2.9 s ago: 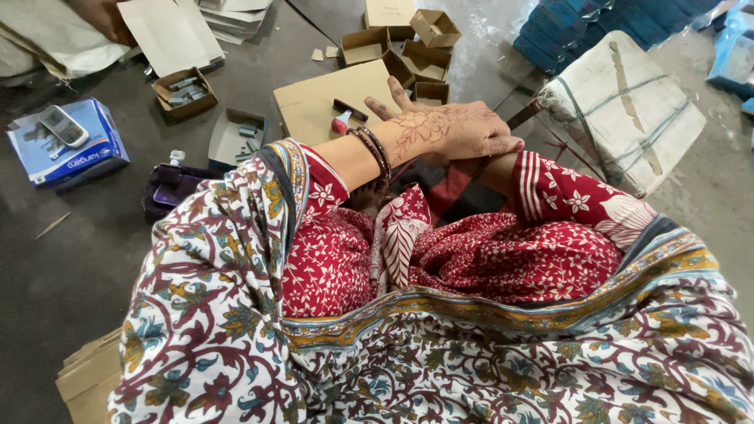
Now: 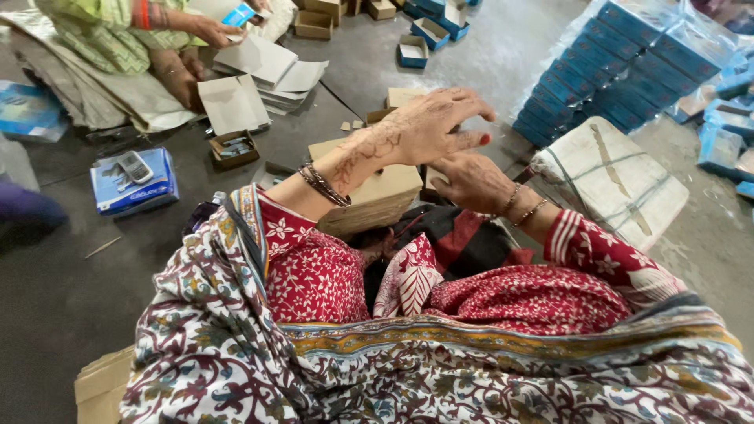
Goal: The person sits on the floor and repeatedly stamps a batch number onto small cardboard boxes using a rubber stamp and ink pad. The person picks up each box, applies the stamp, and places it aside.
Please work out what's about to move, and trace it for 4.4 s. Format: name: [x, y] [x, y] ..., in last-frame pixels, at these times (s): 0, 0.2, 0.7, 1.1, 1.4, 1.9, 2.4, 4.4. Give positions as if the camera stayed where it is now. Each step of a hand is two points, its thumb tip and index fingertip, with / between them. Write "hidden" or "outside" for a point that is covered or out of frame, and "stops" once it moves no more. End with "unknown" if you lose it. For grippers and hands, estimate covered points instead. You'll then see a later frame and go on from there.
red-handled rubber stamp: [363, 169] [363, 169] [363, 169] [363, 169] [363, 169] [363, 169] [363, 169] [401, 170]
white-handled number stamp: [217, 199] [217, 199] [217, 199] [217, 199] [217, 199] [217, 199] [217, 199] [256, 134]
left hand: [490, 146]/[492, 122] [439, 183]/[447, 153] [395, 301]/[389, 261] [388, 261]/[389, 253] [406, 332]/[411, 311] [402, 312]/[403, 285] [367, 205]/[358, 192] [261, 135]/[254, 125]
right hand: [443, 190]/[434, 176] [466, 227]/[450, 216] [451, 213]/[431, 200] [442, 204]/[424, 191] [449, 188]/[427, 174] [492, 189]/[476, 169] [471, 199]/[464, 181] [416, 196]/[410, 176]

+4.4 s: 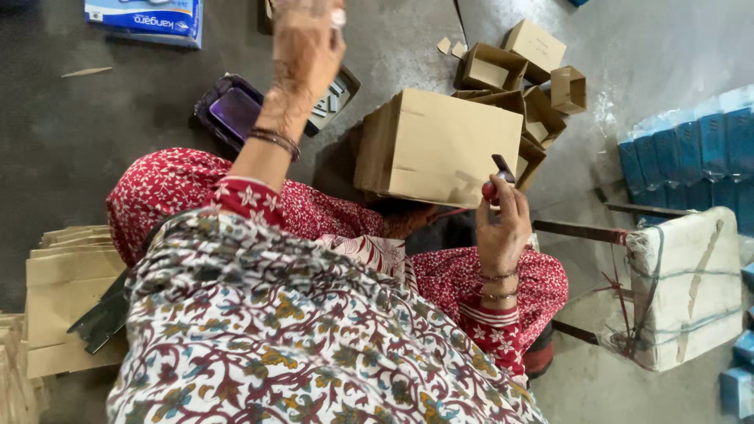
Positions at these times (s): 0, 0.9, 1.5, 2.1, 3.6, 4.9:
red-handled rubber stamp: [496, 180] [485, 166] stops
white-handled number stamp: [337, 20] [438, 163] stops
purple ink pad with lid: [233, 113] [227, 119] [236, 110] [234, 107] [509, 173] [520, 207]
left hand: [342, 19]/outside [240, 65]/[194, 54] [239, 127]/[232, 135] [234, 127]/[235, 137] [458, 172]/[461, 160] [502, 172]/[496, 175]
right hand: [485, 199]/[495, 177] [524, 213]/[550, 190] [519, 222]/[546, 205] [484, 194]/[488, 167] [569, 203]/[566, 190] [555, 194]/[550, 192]

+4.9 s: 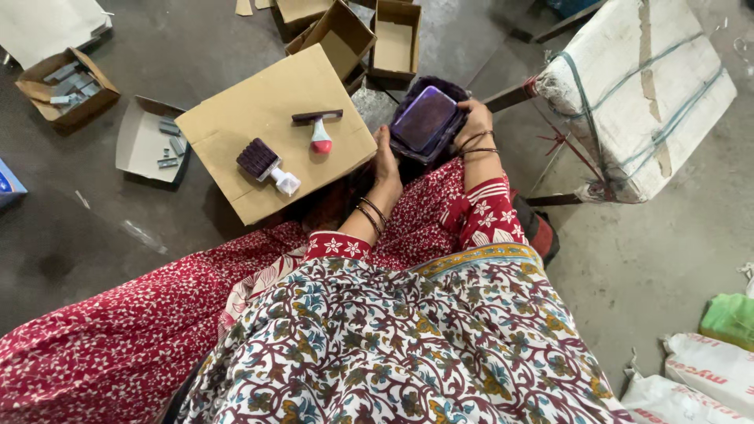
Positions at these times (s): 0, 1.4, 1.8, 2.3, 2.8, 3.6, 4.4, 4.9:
red-handled rubber stamp: [319, 131] [319, 131] [319, 131] [319, 131] [329, 121] [430, 101] [423, 98] [411, 103]
white-handled number stamp: [266, 166] [266, 166] [266, 166] [266, 166] [273, 155] [271, 143] [343, 138] [335, 139]
purple ink pad with lid: [426, 119] [404, 118] [400, 112] stops
left hand: [379, 101]/[386, 102] [383, 107]/[368, 86] [396, 122]/[373, 90] [366, 213]/[379, 200] [311, 189]/[314, 165] [289, 145]/[266, 121] [356, 147]/[349, 127] [349, 153]/[340, 123]
right hand: [454, 80]/[449, 81] [429, 75]/[423, 75] [420, 75]/[416, 55] [432, 84]/[429, 67] [330, 140]/[319, 113] [423, 87]/[417, 77] [414, 96]/[418, 72] [405, 99]/[411, 79]

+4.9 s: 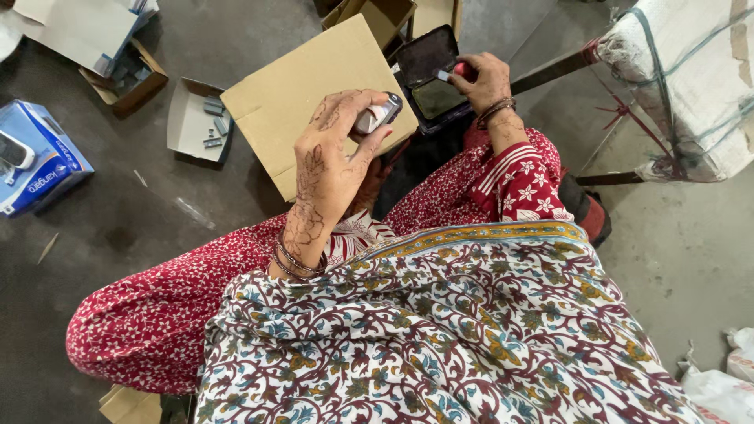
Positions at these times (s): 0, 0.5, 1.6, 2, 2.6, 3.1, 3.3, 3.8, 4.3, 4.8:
red-handled rubber stamp: [452, 74] [442, 96] [542, 42] [541, 41] [553, 63] [319, 125] [322, 128] [383, 85] [430, 58] [398, 50]
white-handled number stamp: [376, 114] [375, 115] [460, 88] [461, 85] [417, 71] [248, 111] [247, 108] [310, 83] [268, 72] [305, 154]
left hand: [387, 130]/[379, 97] [383, 131]/[378, 99] [458, 82]/[462, 62] [460, 79]/[462, 62] [424, 83]/[416, 38] [279, 112]/[245, 78] [280, 109]/[247, 79] [328, 78]/[312, 48] [270, 64]/[232, 33] [295, 142]/[287, 129]
right hand: [445, 70]/[452, 48] [440, 90]/[435, 77] [520, 15]/outside [520, 14]/outside [566, 44]/[562, 35] [346, 114]/[337, 99] [350, 116]/[341, 105] [401, 72]/[408, 48] [442, 41]/[441, 28] [418, 29]/[413, 20]

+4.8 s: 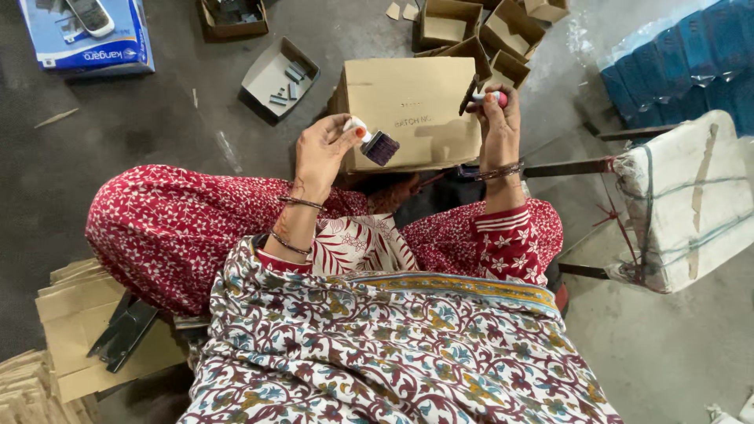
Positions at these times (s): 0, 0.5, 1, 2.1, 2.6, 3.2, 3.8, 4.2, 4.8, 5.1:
red-handled rubber stamp: [484, 98] [496, 89] [504, 90] [416, 119] [407, 121] [505, 111] [475, 99] [495, 95] [519, 90] [497, 61]
white-handled number stamp: [372, 141] [377, 139] [382, 131] [328, 93] [364, 79] [424, 96] [363, 133] [376, 133] [375, 136] [329, 105]
flattened brown cardboard box: [412, 113] [416, 111] [418, 111] [138, 150] stops
flattened brown cardboard box: hidden hidden hidden [411, 113] [411, 113] [411, 113] [411, 113] [412, 111] [416, 108] [377, 73]
left hand: [359, 131]/[355, 119] [373, 129]/[360, 115] [376, 122]/[366, 109] [334, 94]/[313, 76] [371, 85]/[358, 56] [422, 109]/[426, 86] [356, 118]/[345, 107] [371, 123]/[357, 111] [373, 125]/[356, 113] [320, 92]/[307, 83]
right hand: [492, 94]/[491, 86] [500, 82]/[502, 76] [512, 89]/[514, 82] [420, 115]/[425, 105] [414, 121]/[415, 107] [498, 104]/[511, 101] [473, 90]/[480, 87] [492, 85]/[499, 82] [523, 82]/[525, 82] [499, 53]/[501, 50]

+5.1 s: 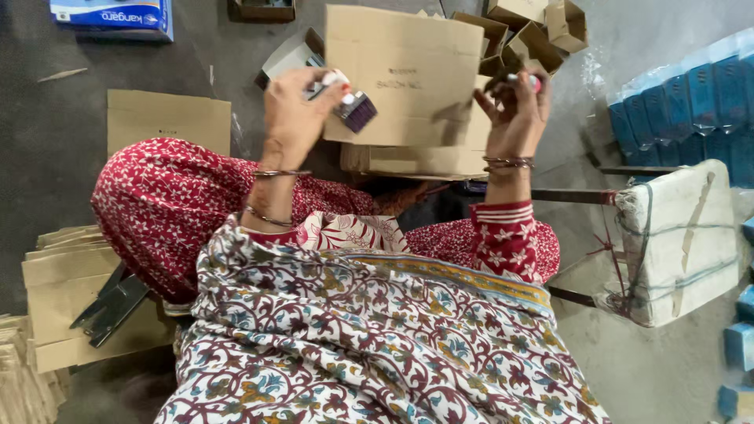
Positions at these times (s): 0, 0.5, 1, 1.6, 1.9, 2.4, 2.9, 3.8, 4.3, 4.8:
red-handled rubber stamp: [520, 82] [435, 95] [424, 136] [517, 139] [513, 141] [490, 117] [516, 110] [468, 65] [551, 109] [542, 106]
white-handled number stamp: [349, 102] [238, 64] [362, 80] [439, 108] [439, 109] [377, 139] [383, 143] [322, 109] [404, 149] [390, 128]
flattened brown cardboard box: [403, 78] [220, 132] stops
flattened brown cardboard box: [426, 159] [426, 159] [426, 159] [426, 159] [426, 159] [426, 159] [432, 122] [364, 87] [455, 129] [452, 126]
left hand: [342, 88]/[329, 77] [228, 57]/[206, 39] [371, 85]/[354, 65] [441, 122]/[444, 97] [441, 121]/[444, 95] [375, 118]/[366, 110] [387, 127]/[375, 116] [319, 83]/[314, 77] [404, 127]/[397, 123] [377, 100]/[388, 110]
right hand: [523, 76]/[524, 73] [433, 96]/[443, 86] [428, 132]/[434, 126] [516, 131]/[530, 130] [512, 134]/[524, 133] [491, 107]/[496, 106] [520, 101]/[522, 100] [473, 61]/[475, 59] [558, 104]/[559, 103] [556, 104]/[555, 103]

